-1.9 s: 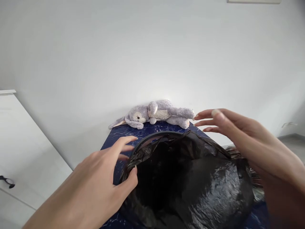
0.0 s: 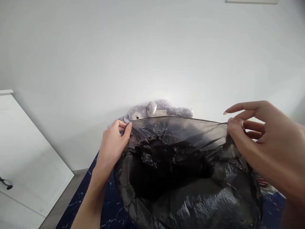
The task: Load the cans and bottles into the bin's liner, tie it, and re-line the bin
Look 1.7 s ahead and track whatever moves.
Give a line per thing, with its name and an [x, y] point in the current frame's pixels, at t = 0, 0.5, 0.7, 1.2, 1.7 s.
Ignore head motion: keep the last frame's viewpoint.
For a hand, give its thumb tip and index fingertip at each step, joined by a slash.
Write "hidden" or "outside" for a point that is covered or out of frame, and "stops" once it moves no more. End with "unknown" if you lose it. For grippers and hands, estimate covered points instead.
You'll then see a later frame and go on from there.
small mauve waste bin: [172, 184] [172, 184] [172, 184] [167, 179] [170, 158]
black bin liner: [186, 173] [172, 180] [172, 180] [167, 173] [172, 131]
right hand: [226, 124]/[223, 117] [199, 150]/[198, 155] [204, 134]/[203, 130] [182, 218]/[176, 205] [174, 145]/[175, 147]

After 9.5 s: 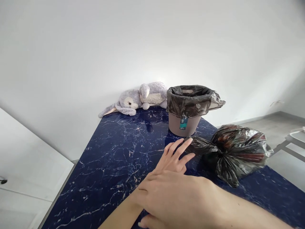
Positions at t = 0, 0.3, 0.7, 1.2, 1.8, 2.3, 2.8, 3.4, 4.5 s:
black trash bag of cans and bottles: [236, 151] [235, 152] [226, 147] [186, 148] [186, 155] [183, 161] [184, 161] [170, 152] [164, 160]
left hand: [180, 161]/[195, 155] [181, 160]/[192, 153] [166, 154]/[175, 146] [143, 138]/[141, 129] [153, 141]/[156, 137] [158, 151]/[161, 146] [155, 143]/[155, 145] [146, 137]/[146, 141] unknown

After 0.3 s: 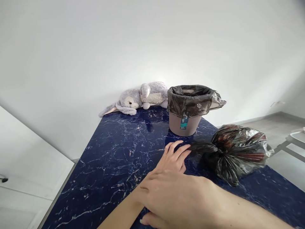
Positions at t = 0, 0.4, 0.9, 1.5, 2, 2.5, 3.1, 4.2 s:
black trash bag of cans and bottles: [236, 151] [227, 146] [187, 147] [186, 155] [184, 160] [184, 161] [171, 151] [165, 159]
left hand: [181, 160]/[193, 152] [166, 153]/[175, 146] [144, 138]/[142, 128] [153, 141]/[156, 136] [158, 151]/[162, 145] [156, 143]/[156, 144] [147, 137]/[147, 141] unknown

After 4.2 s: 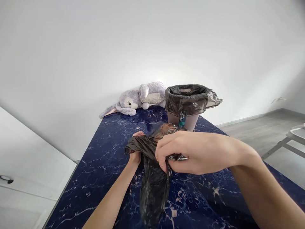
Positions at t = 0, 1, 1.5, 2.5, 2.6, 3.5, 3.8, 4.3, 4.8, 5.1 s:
black trash bag of cans and bottles: [160, 156] [156, 157] [153, 155] [152, 157] [153, 159] [148, 158] [145, 159] [151, 154] [154, 155] [155, 155]
orange soda can: hidden [141, 157] [142, 157] [115, 149] [95, 149] [87, 152] [87, 153] [88, 153] [88, 155] [88, 155]
right hand: [169, 162]/[166, 178] [171, 156]/[168, 168] [169, 161]/[168, 172] [171, 158]/[166, 169] [171, 157]/[167, 169] [167, 160]/[155, 171] [154, 163]/[137, 182] [150, 198]/[142, 212] [159, 186]/[157, 190] [154, 182]/[154, 184]

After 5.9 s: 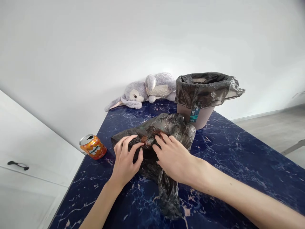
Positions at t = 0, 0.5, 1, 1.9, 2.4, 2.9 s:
orange soda can: hidden [149, 138] [148, 139] [116, 139] [74, 164] [77, 164]
left hand: [140, 150]/[143, 144] [139, 148]/[136, 139] [143, 151]/[137, 136] [115, 137]/[101, 126] [79, 159]/[50, 155] [87, 157]/[58, 157]
right hand: [162, 163]/[156, 146] [156, 144]/[158, 126] [159, 145]/[158, 134] [164, 154]/[162, 143] [164, 156]/[164, 145] [172, 143]/[167, 142]

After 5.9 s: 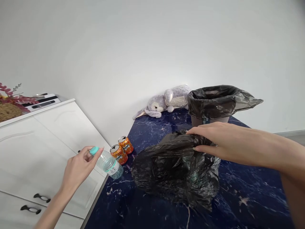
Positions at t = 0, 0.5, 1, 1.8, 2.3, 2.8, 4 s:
black trash bag of cans and bottles: [176, 167] [179, 169] [183, 162] hidden hidden [181, 171] [186, 181]
clear bottle with teal cap: hidden [191, 164] [190, 165] [149, 160] [122, 156] [124, 153] [124, 150]
left hand: [103, 149]/[96, 153] [140, 178]/[142, 179] [190, 175]/[193, 167] unknown
right hand: [195, 147]/[187, 136] [204, 148]/[186, 141] [200, 145]/[197, 151] unknown

